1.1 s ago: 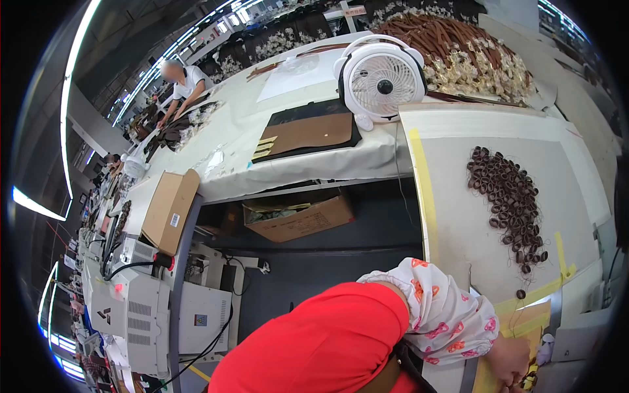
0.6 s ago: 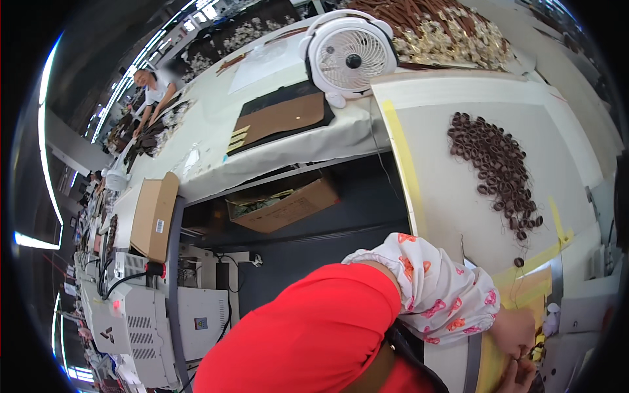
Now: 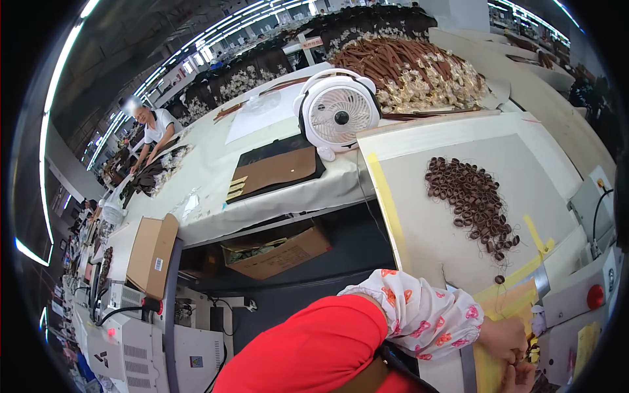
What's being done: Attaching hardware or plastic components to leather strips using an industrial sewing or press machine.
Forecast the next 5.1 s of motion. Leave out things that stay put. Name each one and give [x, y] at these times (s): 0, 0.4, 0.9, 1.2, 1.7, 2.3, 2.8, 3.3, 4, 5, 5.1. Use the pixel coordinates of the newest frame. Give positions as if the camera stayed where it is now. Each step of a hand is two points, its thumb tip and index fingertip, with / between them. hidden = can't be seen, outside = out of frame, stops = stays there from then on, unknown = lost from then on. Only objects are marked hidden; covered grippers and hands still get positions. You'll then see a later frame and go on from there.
right hand: [512, 369]/[519, 365] [507, 370]/[514, 368] [505, 368]/[513, 369] [513, 371]/[518, 367] [514, 370]/[521, 361] [514, 370]/[520, 365] [515, 367]/[521, 364] [513, 368]/[520, 364] [513, 367]/[520, 363] [327, 305]/[343, 232] [327, 302]/[349, 228]

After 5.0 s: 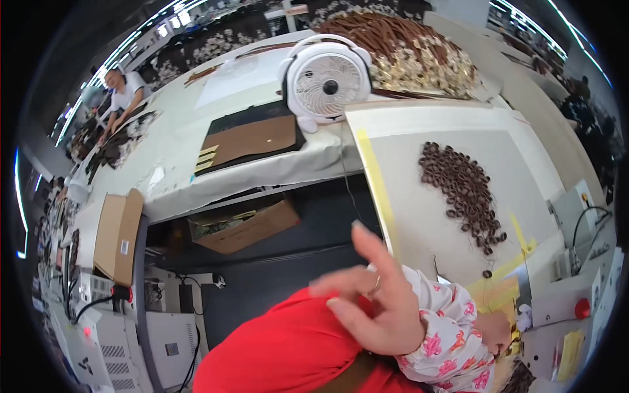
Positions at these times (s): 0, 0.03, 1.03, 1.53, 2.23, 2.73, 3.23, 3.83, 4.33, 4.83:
right hand: [336, 312]/[359, 229] [338, 311]/[365, 223] outside [381, 322]/[387, 232] outside/[286, 359] outside/[276, 367] outside/[286, 357] outside/[288, 358] outside/[291, 352] outside/[283, 354]

